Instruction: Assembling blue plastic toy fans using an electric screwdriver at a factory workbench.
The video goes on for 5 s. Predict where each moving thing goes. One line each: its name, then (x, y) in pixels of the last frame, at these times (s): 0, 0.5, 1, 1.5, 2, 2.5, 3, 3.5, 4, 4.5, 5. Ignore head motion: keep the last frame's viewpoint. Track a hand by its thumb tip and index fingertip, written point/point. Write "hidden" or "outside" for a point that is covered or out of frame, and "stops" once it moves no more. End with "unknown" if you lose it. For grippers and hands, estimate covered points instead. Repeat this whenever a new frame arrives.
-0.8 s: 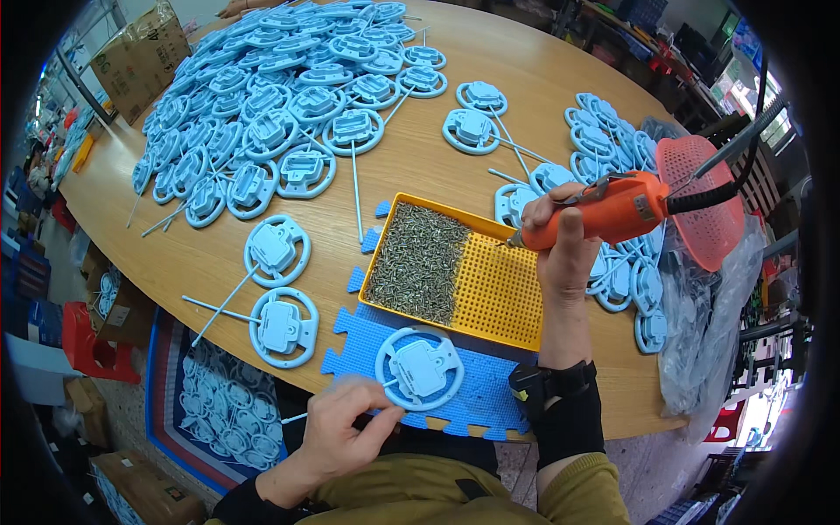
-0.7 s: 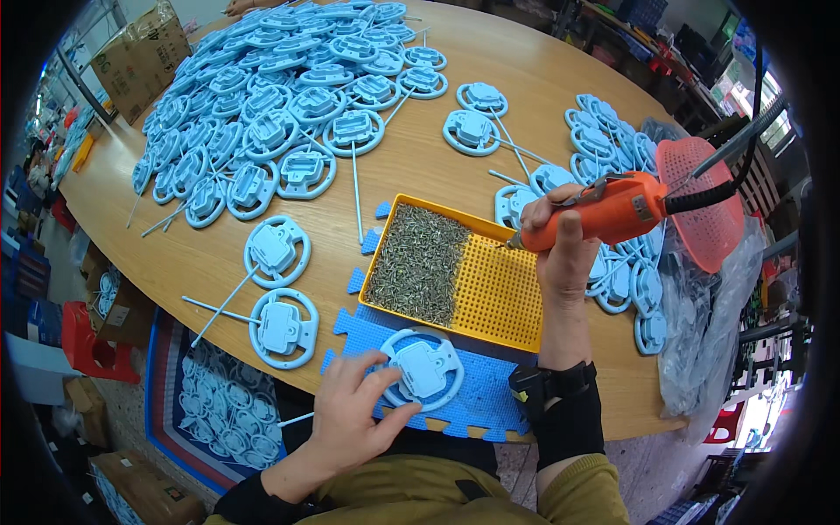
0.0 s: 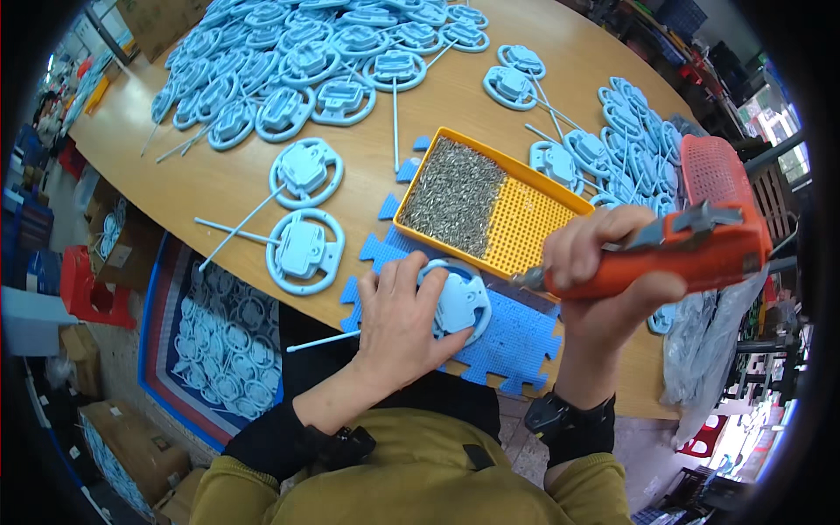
orange electric screwdriver: (650, 259) (608, 289) (600, 273) (643, 182) (638, 177) (635, 178) (662, 190) (613, 297) (597, 296) (660, 226) (631, 182)
light blue wheel-shaped toy part with rod: (304, 249) (304, 249) (304, 249) (304, 253) (443, 314) (450, 304) (455, 312) (456, 306) (458, 306) (300, 328) hidden
left hand: (460, 330)/(445, 276) (463, 333)/(449, 278) (446, 340)/(428, 284) (298, 282)/(307, 219) (442, 345)/(439, 286) (461, 335)/(449, 277) (468, 344)/(457, 286) (471, 332)/(459, 274) (472, 332)/(461, 275) (318, 350)/(302, 285) (310, 191)/(284, 154)
right hand: (692, 305)/(608, 225) (588, 349)/(539, 264) (616, 330)/(547, 251) (631, 180)/(602, 162) (628, 171)/(599, 161) (627, 166)/(601, 161) (660, 185)/(627, 166) (615, 347)/(558, 260) (606, 368)/(543, 273) (673, 242)/(624, 191) (634, 178)/(603, 160)

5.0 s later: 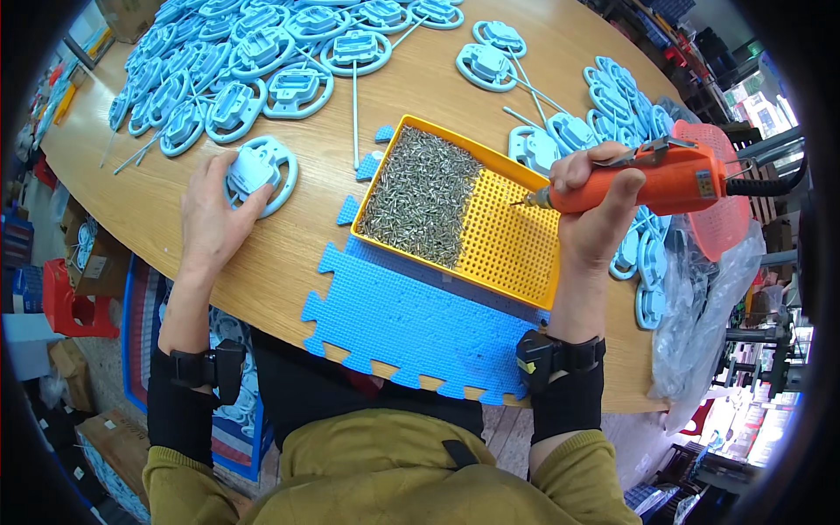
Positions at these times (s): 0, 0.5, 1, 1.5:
orange electric screwdriver: (633, 182) (678, 222) (602, 349) (650, 319)
light blue wheel-shaped toy part with rod: (259, 176) (425, 321) (434, 323) (392, 315)
left hand: (264, 194)/(234, 155) (430, 353)/(421, 296) (437, 345)/(427, 295) (385, 341)/(365, 284)
right hand: (638, 180)/(598, 153) (725, 244)/(652, 173) (628, 403)/(542, 294) (674, 368)/(596, 278)

